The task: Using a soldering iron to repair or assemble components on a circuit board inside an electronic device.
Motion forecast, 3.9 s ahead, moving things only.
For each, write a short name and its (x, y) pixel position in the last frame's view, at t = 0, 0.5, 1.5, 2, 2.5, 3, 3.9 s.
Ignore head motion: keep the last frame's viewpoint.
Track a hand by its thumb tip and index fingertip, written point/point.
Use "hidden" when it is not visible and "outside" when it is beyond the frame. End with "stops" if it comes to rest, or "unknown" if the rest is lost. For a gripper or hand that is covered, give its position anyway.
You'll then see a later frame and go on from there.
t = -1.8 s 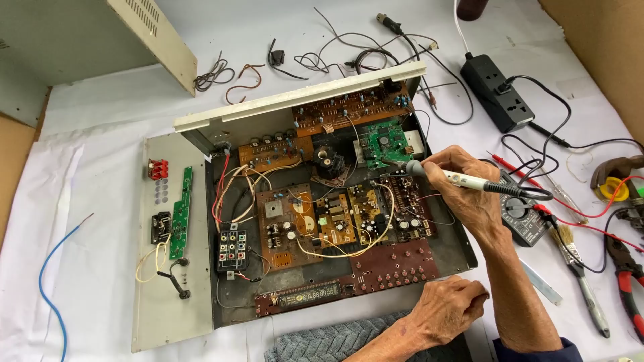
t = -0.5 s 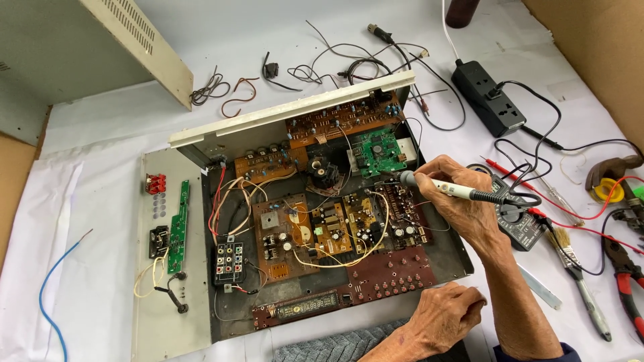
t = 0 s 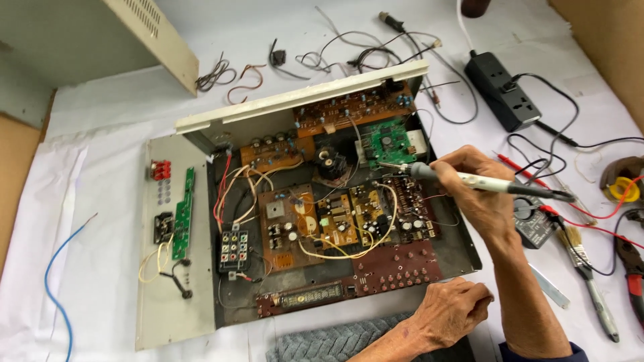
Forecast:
white and grey soldering iron: (466, 180) (433, 196) (393, 210) (407, 202) (411, 207) (408, 202) (410, 202)
left hand: (485, 297)/(484, 299) (482, 302)/(483, 300) (487, 304)/(474, 309) stops
right hand: (436, 164)/(436, 172) (401, 189)/(405, 198) (374, 209)/(363, 208) (383, 198)/(383, 202) (389, 200)/(391, 210) (383, 197)/(386, 202) (387, 197)/(390, 207)

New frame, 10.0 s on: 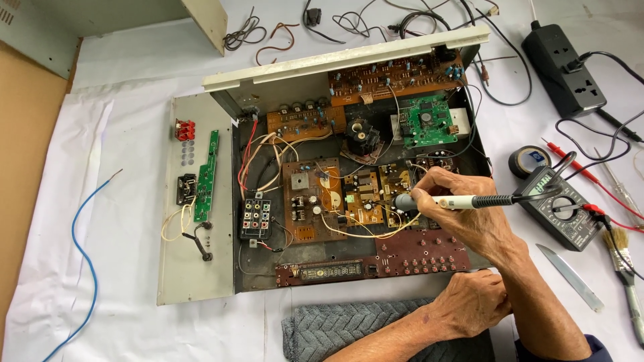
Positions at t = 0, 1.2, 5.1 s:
white and grey soldering iron: (444, 202) (440, 203) (423, 198)
right hand: (421, 196)/(421, 207) (417, 195)/(421, 207) (402, 192)/(410, 199)

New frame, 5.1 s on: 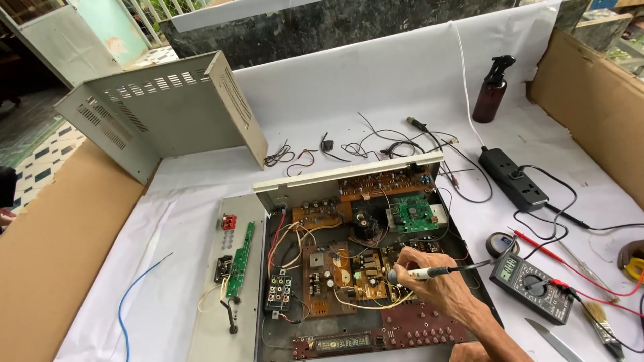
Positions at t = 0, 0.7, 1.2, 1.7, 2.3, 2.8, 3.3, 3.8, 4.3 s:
white and grey soldering iron: (415, 274) (416, 270) (429, 265) (426, 267) (422, 273) (433, 269) (431, 268) (428, 268) (426, 271)
right hand: (398, 268)/(404, 275) (400, 265)/(404, 271) (410, 260)/(413, 268) (407, 259)/(409, 267) (398, 264)/(399, 270) (412, 261)/(415, 271) stops

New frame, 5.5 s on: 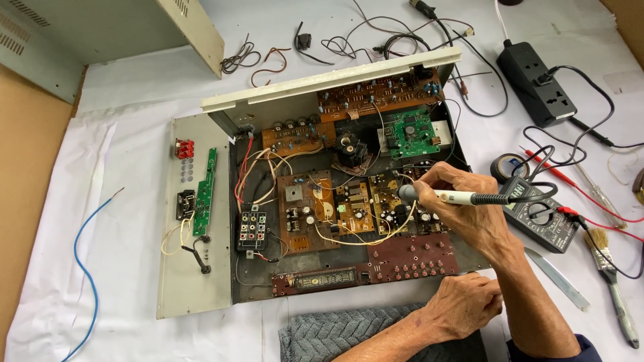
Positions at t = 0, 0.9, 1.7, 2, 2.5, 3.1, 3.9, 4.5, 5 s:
white and grey soldering iron: (446, 196) (434, 201) (433, 201) (432, 201) (434, 202) (449, 198) (459, 207) (466, 210) (444, 208)
right hand: (418, 188)/(425, 198) (411, 192)/(417, 202) (409, 191)/(416, 202) (408, 192)/(416, 202) (411, 192)/(417, 203) (424, 188)/(432, 199) (431, 195)/(438, 204) (442, 199)/(443, 210) (420, 200)/(425, 210)

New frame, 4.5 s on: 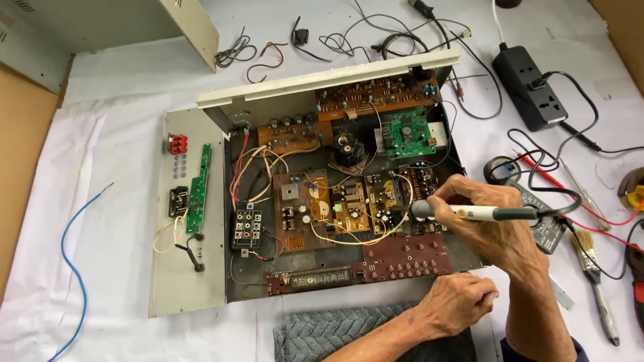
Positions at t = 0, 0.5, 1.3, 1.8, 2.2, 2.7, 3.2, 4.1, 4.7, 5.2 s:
white and grey soldering iron: (463, 211) (442, 209) (445, 208) (434, 206) (427, 196) (422, 193) (419, 181) (433, 184) (421, 189) (433, 192)
left hand: (490, 291)/(487, 295) (488, 290)/(486, 295) (486, 291)/(483, 296) (486, 291)/(482, 296) (485, 291)/(478, 298) (488, 294)/(472, 302) (490, 295)/(474, 302) stops
right hand: (440, 200)/(441, 211) (418, 200)/(423, 210) (425, 200)/(428, 210) (406, 204)/(415, 211) (400, 207)/(408, 202) (396, 202)/(405, 199) (396, 193)/(408, 187) (408, 191)/(416, 190) (400, 194)/(413, 199) (407, 197)/(416, 194)

